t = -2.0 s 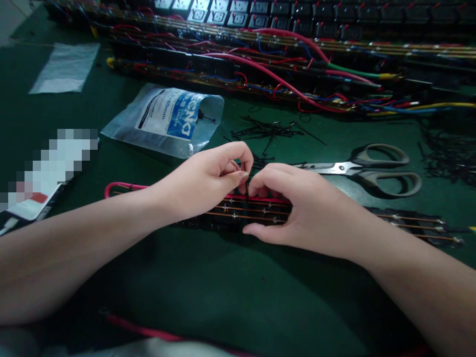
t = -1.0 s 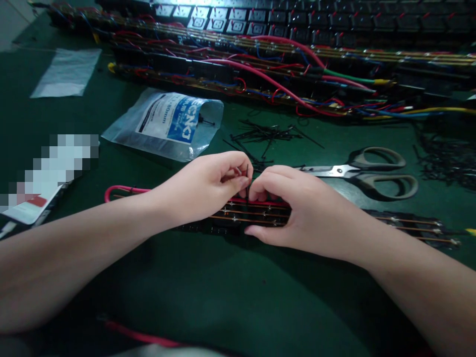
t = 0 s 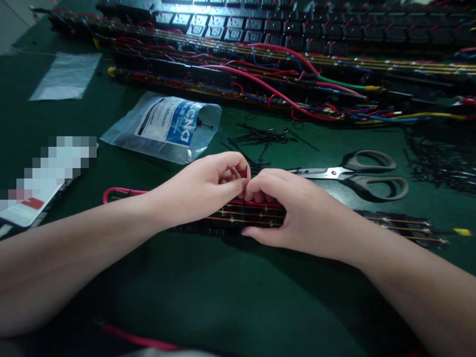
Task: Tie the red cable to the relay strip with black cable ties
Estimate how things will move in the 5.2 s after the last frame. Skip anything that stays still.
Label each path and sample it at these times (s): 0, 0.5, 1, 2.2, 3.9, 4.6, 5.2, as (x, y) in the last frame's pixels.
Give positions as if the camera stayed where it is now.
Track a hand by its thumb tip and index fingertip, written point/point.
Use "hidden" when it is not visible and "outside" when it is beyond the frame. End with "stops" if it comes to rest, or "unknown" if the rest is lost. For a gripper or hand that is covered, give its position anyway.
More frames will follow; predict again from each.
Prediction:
scissors with grey-black handles: (343, 174) (343, 174) (343, 174) (330, 175) (375, 159) (341, 169) hidden
thick red cable: (269, 205) (268, 204) (269, 204) (280, 206) stops
left hand: (245, 184)/(249, 186) (227, 184)/(243, 184) (231, 182)/(240, 191) (232, 185)/(240, 197) (232, 185)/(239, 194) (233, 186)/(240, 195) (233, 186)/(240, 198)
right hand: (249, 227)/(248, 204) (249, 228)/(253, 209) (247, 228)/(252, 208) (330, 177)/(324, 182) (294, 185)/(285, 189) (320, 169)/(310, 170) unknown

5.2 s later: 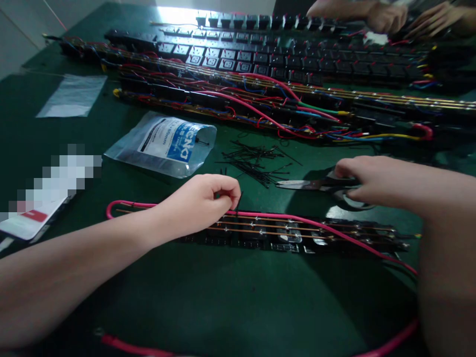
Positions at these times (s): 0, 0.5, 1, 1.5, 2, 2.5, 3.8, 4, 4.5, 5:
scissors with grey-black handles: hidden hidden hidden (277, 214) (259, 212) (257, 213) (257, 211) (256, 212) (253, 210) (231, 211)
black cable tie: (236, 209) (237, 210) (237, 208) (239, 205) (239, 204) (238, 203) (225, 176) stops
left hand: (227, 199)/(233, 209) (227, 199)/(233, 208) (240, 196)/(241, 198) (244, 193)/(244, 197) (244, 194)/(244, 196) (242, 192)/(242, 197) (234, 183)/(240, 170) (231, 181)/(232, 163) (212, 183)/(212, 180) (209, 189)/(212, 187)

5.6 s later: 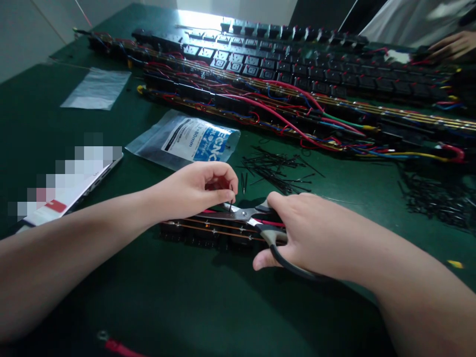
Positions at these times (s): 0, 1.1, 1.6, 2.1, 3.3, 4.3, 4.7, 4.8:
scissors with grey-black handles: (254, 217) hidden hidden (348, 179) stops
black relay strip with copper rails: (253, 236) (253, 236) (253, 236) (274, 240) (278, 244) stops
thick red cable: (275, 224) (275, 224) (275, 224) (298, 228) stops
black cable tie: (231, 201) (235, 189) hidden hidden hidden hidden hidden hidden
left hand: (236, 195)/(236, 195) (240, 195)/(238, 190) (242, 201)/(247, 190) (245, 240)/(246, 218) (281, 251)/(272, 226) (280, 251)/(273, 225) (277, 245)/(277, 215) (279, 244)/(278, 212)

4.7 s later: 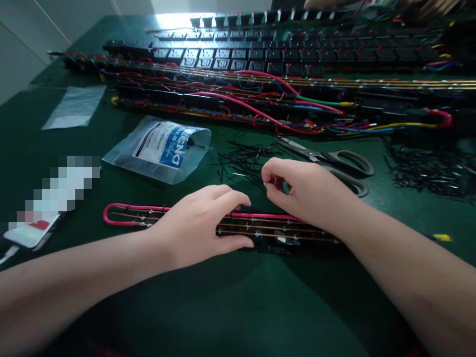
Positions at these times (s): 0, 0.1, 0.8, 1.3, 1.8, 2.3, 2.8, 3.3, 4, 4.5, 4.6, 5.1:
black relay strip with copper rails: (260, 234) (260, 234) (237, 226) (249, 226) (245, 225) stops
thick red cable: (268, 216) (268, 216) (250, 212) stops
black cable tie: (264, 185) (263, 184) (259, 196) (252, 199) (249, 195) (249, 199) (249, 199) (251, 197) (251, 199) (251, 198) stops
left hand: (247, 236)/(247, 206) (248, 235)/(247, 203) (222, 225)/(227, 214) (243, 229)/(241, 213) (243, 229)/(239, 214) (242, 229)/(240, 210) (241, 229)/(240, 209) (241, 229)/(240, 209) (240, 228)/(242, 207) (240, 228)/(239, 209) stops
right hand: (270, 185)/(268, 187) (270, 183)/(264, 186) (268, 190)/(253, 194) (261, 187)/(253, 189) (245, 200)/(245, 191) (245, 189)/(246, 192) (246, 188)/(246, 189) (250, 187)/(253, 186) (249, 189)/(258, 185) (250, 185)/(258, 186) (252, 185)/(260, 186) (254, 183)/(262, 184)

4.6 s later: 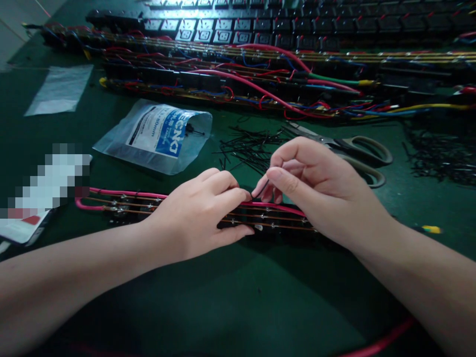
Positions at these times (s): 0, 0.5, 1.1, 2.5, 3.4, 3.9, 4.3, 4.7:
black relay strip with copper rails: (250, 217) (250, 217) (250, 217) (247, 218) (238, 218) (236, 218) (235, 218) (233, 212)
thick red cable: (259, 204) (259, 204) (258, 204) (248, 204) (247, 204) (246, 204) (245, 203) (242, 203)
black cable tie: (262, 189) (264, 187) (273, 181) (256, 208) (248, 214) stops
right hand: (262, 175)/(271, 176) (266, 173)/(275, 174) (274, 162)/(282, 164) (255, 200)/(261, 200) (250, 217)/(254, 224) (252, 220)/(259, 229) stops

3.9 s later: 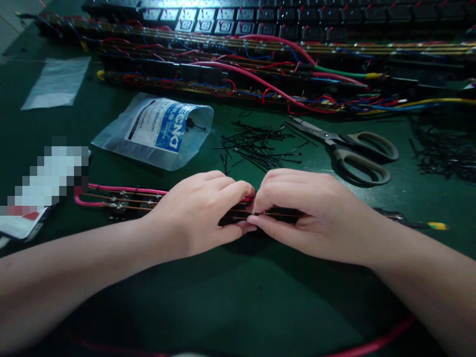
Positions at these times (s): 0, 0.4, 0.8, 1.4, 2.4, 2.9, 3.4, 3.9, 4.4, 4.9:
black relay strip with copper rails: (238, 215) (237, 215) (235, 209) (259, 215) (257, 214) (257, 215) (256, 215) (256, 215) (253, 215) (252, 216)
black cable tie: (251, 212) (253, 213) (253, 212) (253, 194) (252, 191) (252, 191) (252, 192) (253, 193) (249, 196) (249, 197)
left hand: (243, 216)/(244, 203) (244, 215)/(245, 202) (243, 212)/(245, 198) (246, 211)/(252, 179) (245, 206)/(253, 190) (243, 206)/(253, 191) (241, 207)/(251, 186) (242, 204)/(249, 189) (240, 200)/(247, 194) (238, 199)/(245, 200)
right hand: (255, 217)/(261, 226) (256, 215)/(261, 224) (258, 216)/(261, 224) (256, 193)/(260, 198) (255, 191)/(259, 196) (255, 191)/(261, 196) (254, 195)/(249, 193) (256, 196)/(250, 194) (255, 198)/(254, 198) (256, 200)/(255, 202)

